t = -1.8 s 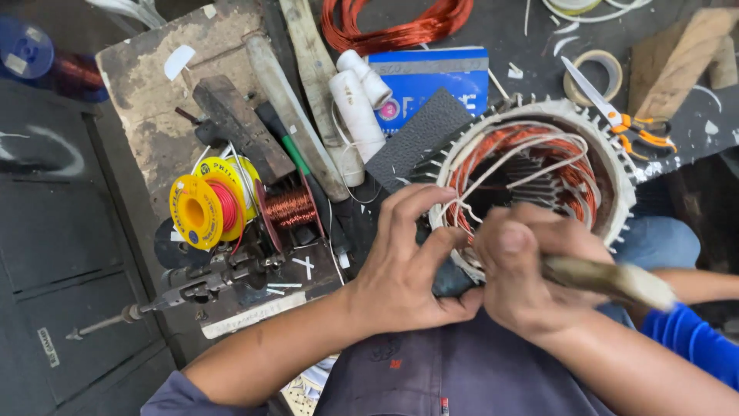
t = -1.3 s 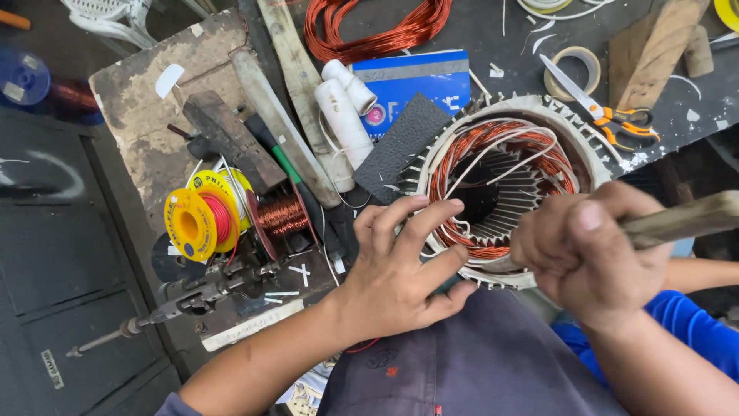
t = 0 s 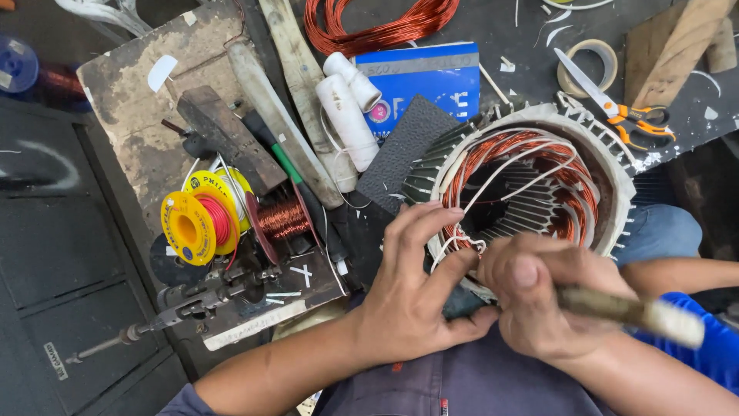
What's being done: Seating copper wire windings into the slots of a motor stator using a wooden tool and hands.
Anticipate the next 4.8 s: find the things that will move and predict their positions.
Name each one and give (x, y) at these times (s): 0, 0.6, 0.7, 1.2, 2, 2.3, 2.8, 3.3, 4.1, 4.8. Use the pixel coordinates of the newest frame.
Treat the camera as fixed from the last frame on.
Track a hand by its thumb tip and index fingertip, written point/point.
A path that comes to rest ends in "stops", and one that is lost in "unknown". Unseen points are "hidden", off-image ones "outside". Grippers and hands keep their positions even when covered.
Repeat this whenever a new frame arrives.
flat wooden stick tool: (589, 302) outside (729, 275) (692, 266) (692, 304) (671, 304) (673, 298) outside (675, 288) (580, 359)
motor stator with copper windings: (525, 199) (529, 212) (532, 210) (527, 205) (528, 206) (524, 205) (529, 208) (527, 211) (535, 215) (543, 217)
left hand: (500, 310)/(468, 257) (499, 312)/(480, 277) (498, 304)/(484, 291) (515, 321)/(492, 297) (508, 306)/(490, 295) (501, 299)/(486, 297) (512, 326)/(475, 299) (498, 296)/(486, 288) (477, 339)/(409, 244) (580, 381)/(570, 348)
right hand: (522, 256)/(530, 294) (725, 266)/(700, 293) (653, 269)/(655, 289) (619, 263)/(630, 288) (616, 292)/(617, 311) (598, 288)/(601, 309) (614, 289)/(601, 305) (683, 310)/(689, 301) outside (547, 341)/(565, 318)

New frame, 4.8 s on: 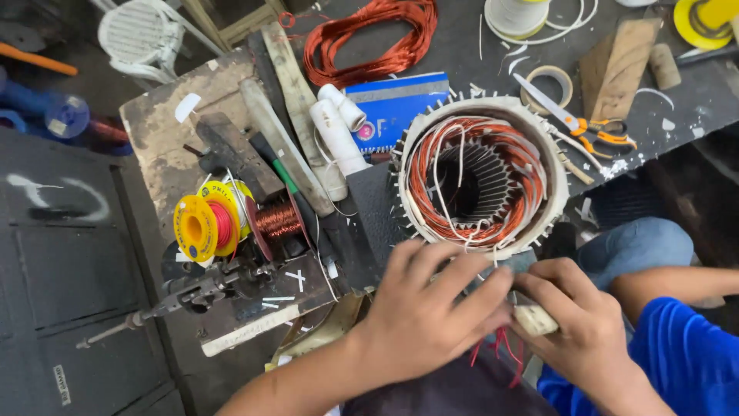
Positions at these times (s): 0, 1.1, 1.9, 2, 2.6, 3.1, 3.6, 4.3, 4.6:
flat wooden stick tool: (531, 315) (639, 178) (683, 143) (650, 131) (641, 158) (629, 167) (620, 172) (605, 183) (551, 190)
motor stator with copper windings: (478, 180) (478, 175) (484, 167) (483, 169) (483, 166) (482, 166) (481, 163) (485, 161) (478, 156)
left hand: (506, 304)/(495, 275) (484, 235)/(485, 231) (475, 244)/(477, 246) (473, 246)/(472, 248) (473, 250)/(464, 245) (470, 238)/(452, 242) (475, 240)/(451, 235) (460, 247)/(444, 225) (457, 242)/(439, 225)
right hand: (502, 302)/(515, 279) (591, 185)/(610, 210) (645, 153)/(643, 186) (606, 148)/(611, 181) (595, 165)/(606, 196) (579, 176)/(594, 202) (569, 173)/(583, 203) (558, 174)/(561, 210) (506, 177)/(513, 207)

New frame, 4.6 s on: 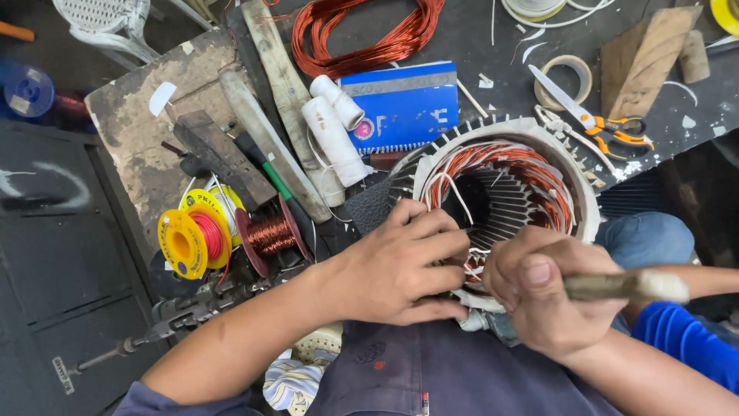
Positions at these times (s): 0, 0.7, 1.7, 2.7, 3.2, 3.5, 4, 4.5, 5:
flat wooden stick tool: (591, 287) (708, 252) (627, 375) (610, 373) (583, 309) (631, 347) (632, 294) (613, 333) (624, 267)
left hand: (473, 316)/(451, 284) (445, 273)/(454, 289) (450, 281)/(452, 295) (458, 276)/(445, 284) (452, 276)/(444, 288) (425, 243)/(426, 259) (437, 230)/(433, 249) (442, 250)/(422, 255) (434, 249)/(429, 254)
right hand: (539, 268)/(540, 288) (666, 245)/(650, 273) (554, 367)/(565, 359) (541, 334)/(541, 338) (519, 293)/(523, 306) (583, 325)/(573, 317) (585, 272)/(575, 292) (572, 314)/(552, 322) (583, 249)/(568, 273)

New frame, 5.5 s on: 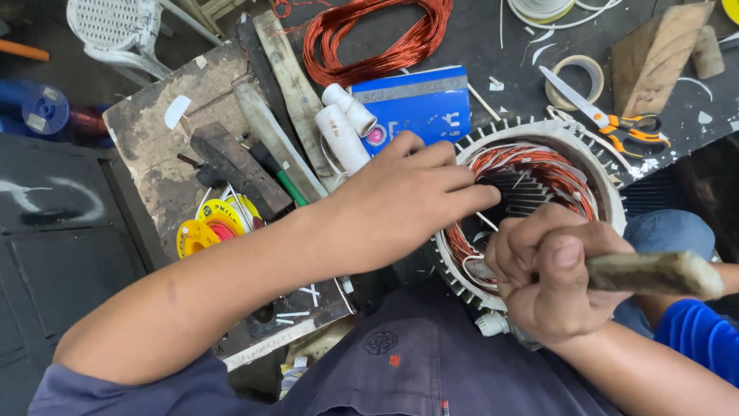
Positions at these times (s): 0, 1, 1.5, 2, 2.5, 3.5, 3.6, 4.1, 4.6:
flat wooden stick tool: (612, 273) (674, 149) (675, 114) (613, 153) (649, 276) (662, 191) (691, 163) (619, 196) (698, 255)
motor stator with copper windings: (525, 214) (509, 205) (503, 204) (504, 207) (515, 210) (518, 212) (519, 211) (513, 212) (514, 219)
left hand: (437, 203)/(478, 204) (514, 289)/(530, 277) (536, 312)/(532, 307) (533, 318)/(529, 311) (512, 287)/(498, 295) (496, 289)/(506, 280) (493, 289)/(504, 280) (494, 286)/(499, 285) (498, 319)/(478, 288)
right hand: (564, 244)/(551, 258) (632, 154)/(630, 193) (623, 137)/(636, 181) (561, 178)/(581, 211) (576, 273)/(586, 287) (610, 196)/(619, 227) (631, 182)/(635, 218) (553, 206)/(581, 230) (633, 257)/(628, 279)

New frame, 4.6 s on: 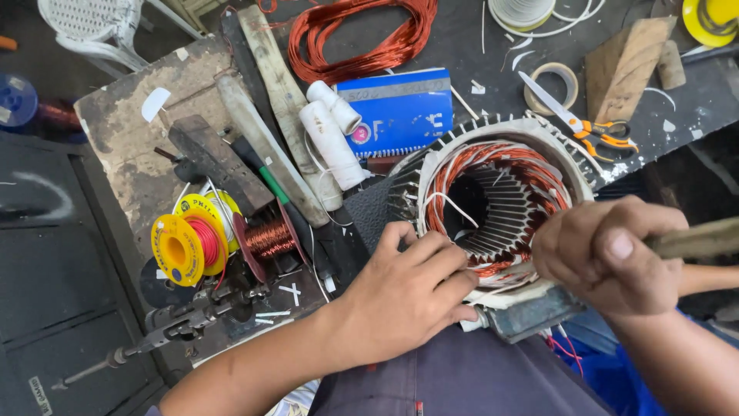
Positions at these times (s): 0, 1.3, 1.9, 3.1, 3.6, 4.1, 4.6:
flat wooden stick tool: (672, 245) (700, 286) (681, 214) (644, 228) (538, 290) (649, 225) (590, 180)
left hand: (481, 312)/(462, 281) (450, 263)/(462, 276) (429, 285)/(457, 299) (447, 282)/(460, 294) (434, 281)/(454, 291) (456, 266)/(456, 282) (454, 268)/(448, 278)
right hand: (613, 246)/(607, 270) (670, 285)/(646, 297) (635, 211)/(630, 243) (597, 247)/(605, 266) (602, 378)/(590, 374) (607, 219)/(606, 255) (534, 173)/(562, 215)

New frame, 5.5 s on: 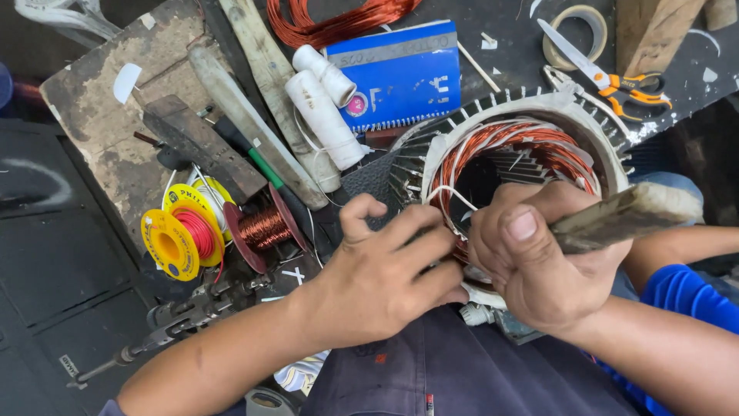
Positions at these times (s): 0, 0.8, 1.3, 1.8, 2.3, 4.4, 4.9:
flat wooden stick tool: (589, 229) (583, 263) (658, 247) (660, 285) (691, 296) (601, 253) (720, 105)
motor stator with copper windings: (516, 199) (517, 193) (517, 204) (520, 204) (530, 204) (519, 179) (504, 175)
left hand: (473, 280)/(442, 276) (460, 289)/(415, 215) (460, 292)/(428, 227) (483, 320)/(440, 259) (502, 348)/(479, 303) (470, 230)/(491, 232) (516, 249)/(513, 249)
right hand: (519, 219)/(531, 238) (516, 244)/(515, 257) (596, 210)/(581, 235) (710, 308)/outside outside outside/(738, 250) (683, 86)/(656, 139)

